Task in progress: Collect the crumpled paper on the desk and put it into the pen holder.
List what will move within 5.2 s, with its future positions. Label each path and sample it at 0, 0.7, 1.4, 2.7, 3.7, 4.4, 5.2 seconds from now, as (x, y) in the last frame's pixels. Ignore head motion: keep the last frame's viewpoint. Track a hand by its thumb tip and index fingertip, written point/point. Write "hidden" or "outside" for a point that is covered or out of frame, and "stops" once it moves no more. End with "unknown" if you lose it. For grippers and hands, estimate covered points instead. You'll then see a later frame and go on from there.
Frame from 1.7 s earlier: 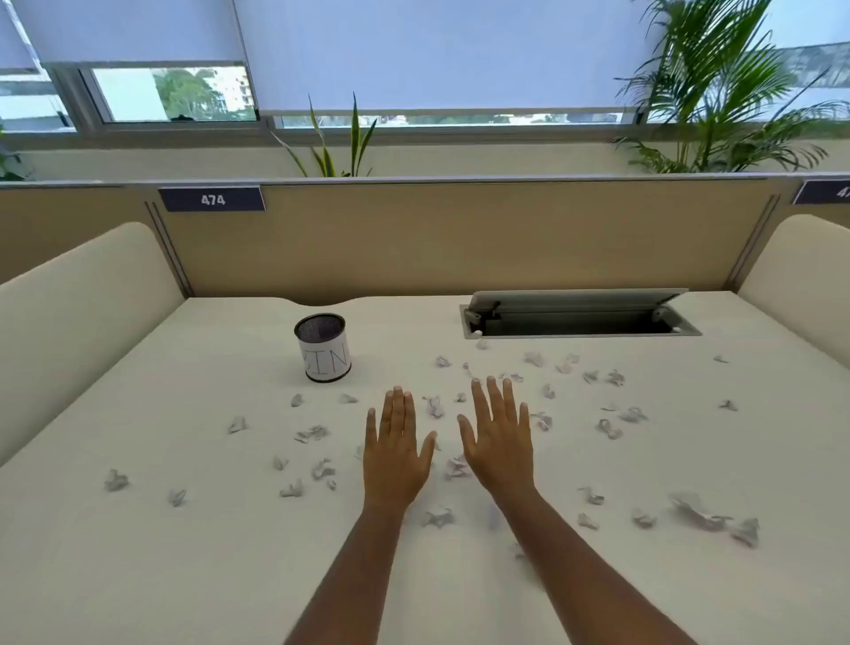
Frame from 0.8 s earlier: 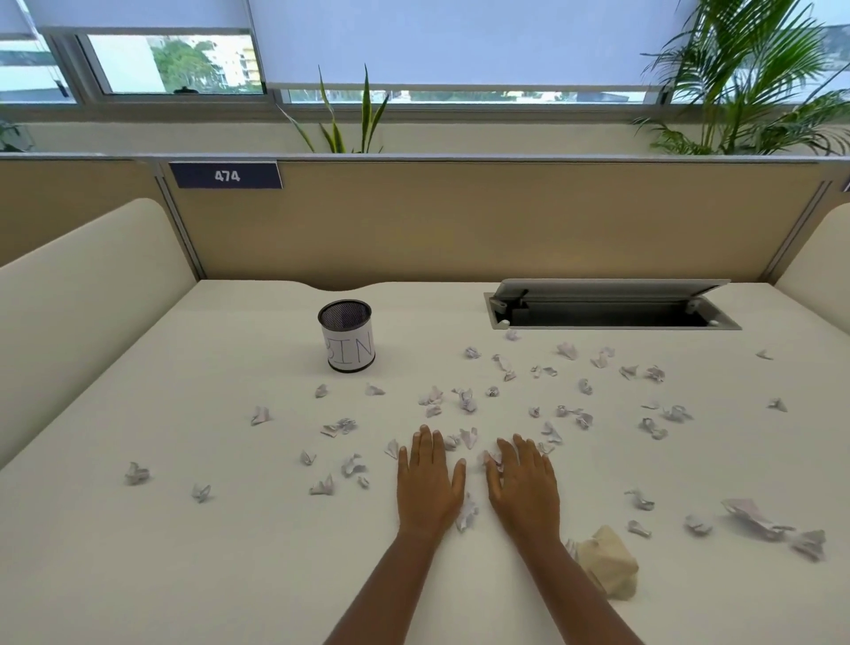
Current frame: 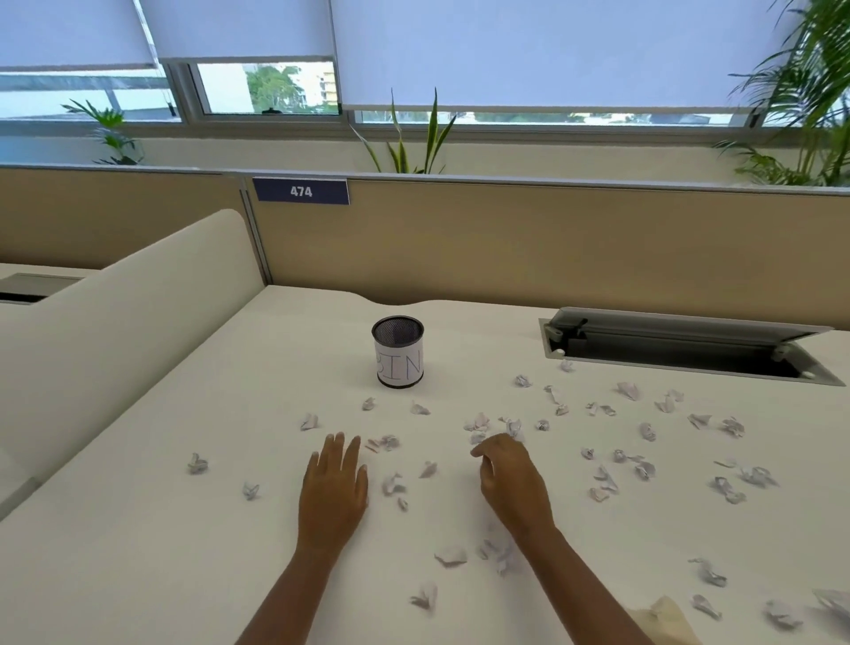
crumpled white paper: (309, 422) (309, 422) hidden (404, 326) hidden hidden hidden
crumpled white paper: (386, 443) (386, 443) (386, 443) (386, 443) (393, 333) hidden hidden
crumpled white paper: (357, 501) (357, 501) (357, 501) (357, 501) (357, 501) (373, 406) (389, 312)
crumpled white paper: (393, 485) (393, 485) (393, 485) (393, 485) (393, 485) (397, 396) (402, 309)
left hand: (359, 451)/(354, 473) (340, 463)/(350, 438) (316, 460)/(331, 431) (394, 323)/(408, 302) (346, 417)/(348, 402) (353, 463)/(369, 459) (386, 312)/(386, 297)
right hand: (494, 457)/(478, 450) (432, 415)/(418, 418) (389, 416)/(375, 408) (374, 430)/(377, 411) (394, 318)/(396, 308) (384, 484)/(374, 464) (406, 307)/(401, 298)

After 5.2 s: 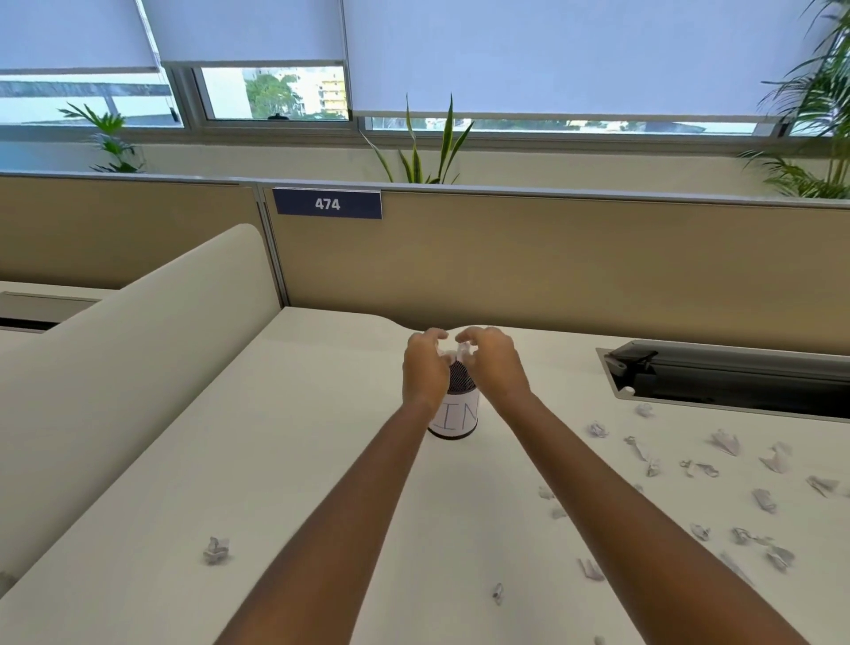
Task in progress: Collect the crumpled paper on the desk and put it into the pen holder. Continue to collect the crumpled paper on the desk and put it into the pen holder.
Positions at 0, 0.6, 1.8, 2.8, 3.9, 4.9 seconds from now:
crumpled white paper: (216, 549) (216, 549) (306, 534) hidden hidden hidden
crumpled white paper: (286, 590) (286, 590) (365, 539) (461, 386) hidden hidden
crumpled white paper: (546, 492) (546, 492) (546, 492) hidden (521, 533) hidden
left hand: (445, 353)/(442, 334) (383, 462)/(383, 421) (307, 534)/(327, 500) (496, 567)/(502, 522) (489, 491)/(525, 503) (474, 352)/(477, 337)
right hand: (470, 348)/(461, 335) (465, 494)/(461, 466) (365, 532)/(345, 527) (472, 371)/(466, 353) (508, 498)/(494, 493) (533, 518)/(514, 509)

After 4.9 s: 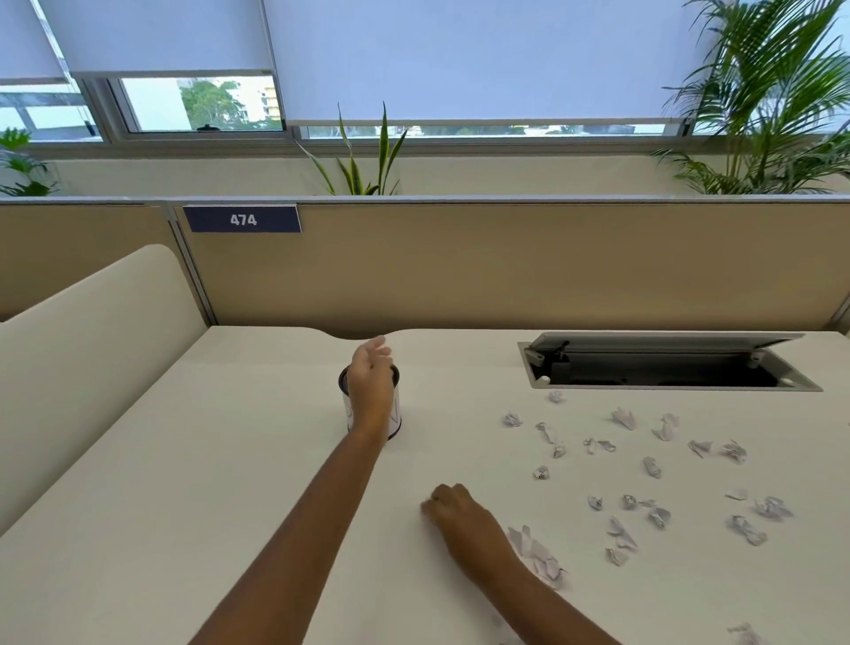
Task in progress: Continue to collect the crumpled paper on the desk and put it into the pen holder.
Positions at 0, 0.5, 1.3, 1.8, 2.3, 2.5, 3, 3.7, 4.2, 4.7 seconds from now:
crumpled white paper: hidden (434, 470) (372, 378) hidden hidden hidden hidden hidden hidden hidden
crumpled white paper: (521, 540) (521, 540) (521, 540) (521, 540) (486, 540) (443, 538) (367, 366) hidden hidden hidden
crumpled white paper: (546, 565) (546, 565) (546, 565) (559, 547) (525, 631) (517, 641) (504, 585) (375, 359) hidden hidden
left hand: (379, 359)/(384, 344) (429, 451)/(458, 456) (371, 351)/(370, 349) (526, 554)/(525, 497) (476, 523)/(482, 519) (445, 535)/(454, 541) (365, 362)/(373, 362) (345, 455)/(359, 429) outside/(475, 570) (451, 621)/(459, 620)
right hand: (447, 510)/(432, 504) (439, 456)/(430, 454) (521, 537)/(529, 498) (558, 543)/(550, 530) (508, 636)/(494, 582) (505, 624)/(488, 600) (486, 574)/(480, 568) (370, 354)/(371, 346) (451, 514)/(452, 486) outside/(475, 638)

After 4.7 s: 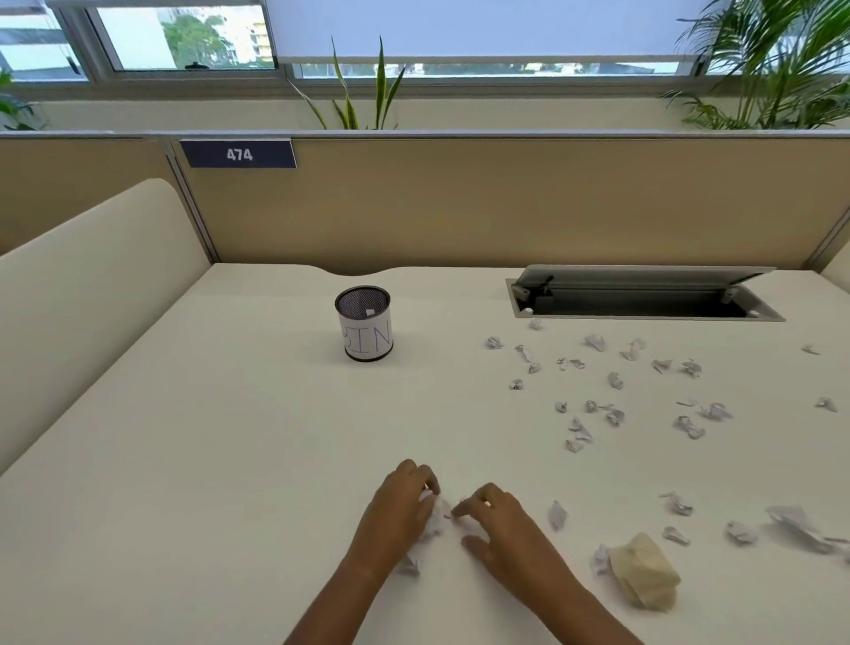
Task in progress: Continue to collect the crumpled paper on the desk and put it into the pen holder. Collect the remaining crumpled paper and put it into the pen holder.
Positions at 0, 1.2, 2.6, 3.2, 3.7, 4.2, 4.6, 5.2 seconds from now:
crumpled white paper: (494, 343) (494, 343) (494, 343) (494, 343) (490, 349) (485, 355) (481, 360) (430, 313)
crumpled white paper: (436, 517) (433, 502) (372, 283) hidden hidden hidden hidden hidden
left hand: (430, 487)/(436, 488) (418, 479)/(421, 479) (354, 267)/(356, 275) (452, 325)/(459, 296) (486, 351)/(500, 340) (456, 358)/(473, 354) (479, 357)/(493, 352) (425, 302)/(431, 295)
right hand: (461, 528)/(449, 500) (427, 490)/(422, 481) (458, 411)/(455, 381) (537, 337)/(533, 319) (538, 341)/(532, 337) (506, 350)/(512, 335) (489, 354)/(475, 342) (501, 381)/(504, 364)

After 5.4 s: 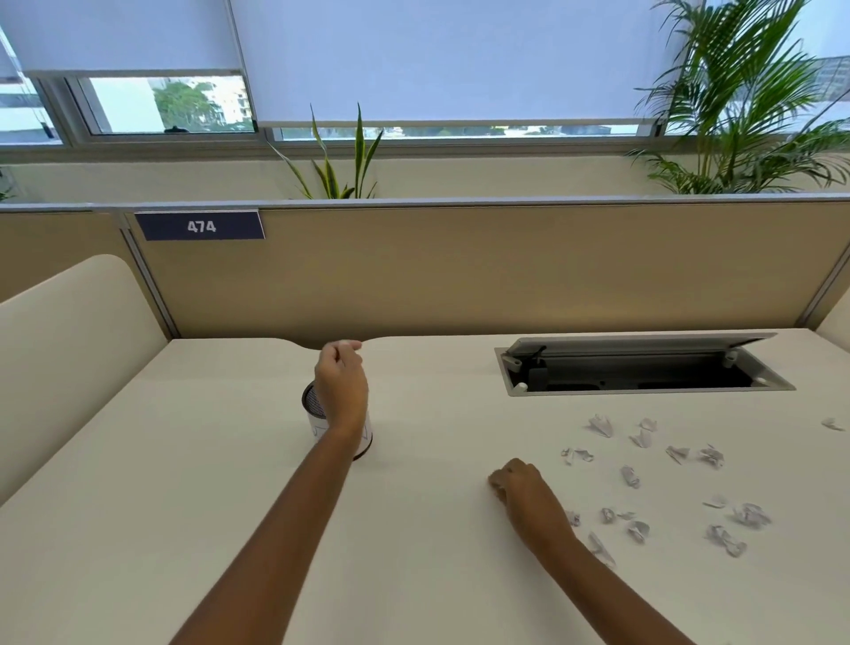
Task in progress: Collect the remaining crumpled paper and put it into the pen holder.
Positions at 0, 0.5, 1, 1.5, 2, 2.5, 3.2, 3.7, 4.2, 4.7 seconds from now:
crumpled white paper: (600, 548) (600, 548) (600, 548) (600, 548) (600, 548) (599, 550) (518, 520) (455, 497) (336, 385) hidden
left hand: (338, 349)/(362, 347) (314, 360)/(331, 352) (344, 431)/(330, 396) (464, 554)/(460, 512) (538, 606)/(521, 553) (614, 563)/(600, 502) (514, 508)/(523, 499) (453, 482)/(465, 485) (315, 358)/(338, 361) (336, 367)/(348, 361)
right hand: (504, 484)/(495, 484) (415, 449)/(410, 448) (348, 394)/(338, 380) (518, 486)/(506, 474) (630, 540)/(604, 523) (652, 547)/(633, 546) (573, 520)/(566, 518) (463, 505)/(452, 505) (465, 515)/(470, 474) (490, 511)/(483, 480)

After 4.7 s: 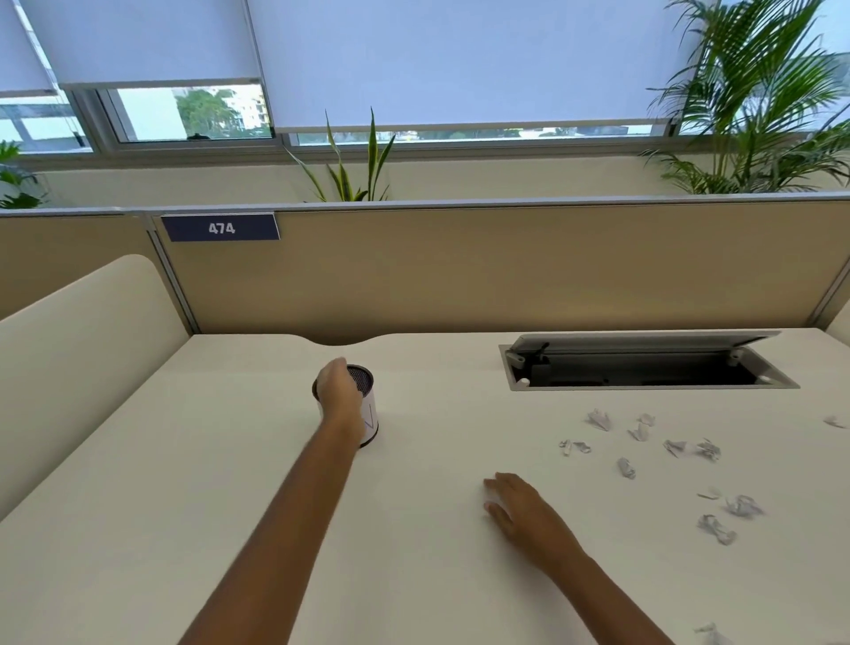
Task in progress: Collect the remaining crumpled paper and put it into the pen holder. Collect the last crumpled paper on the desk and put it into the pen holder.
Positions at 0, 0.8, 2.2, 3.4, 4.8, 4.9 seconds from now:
crumpled white paper: (719, 643) (719, 643) (629, 605) (452, 488) hidden hidden
left hand: (344, 358)/(355, 352) outside/(575, 618) (606, 569)/(651, 585) (449, 467)/(460, 468) outside outside
right hand: (488, 496)/(482, 468) (560, 562)/(537, 554) (635, 606)/(614, 575) (545, 533)/(541, 511) outside outside

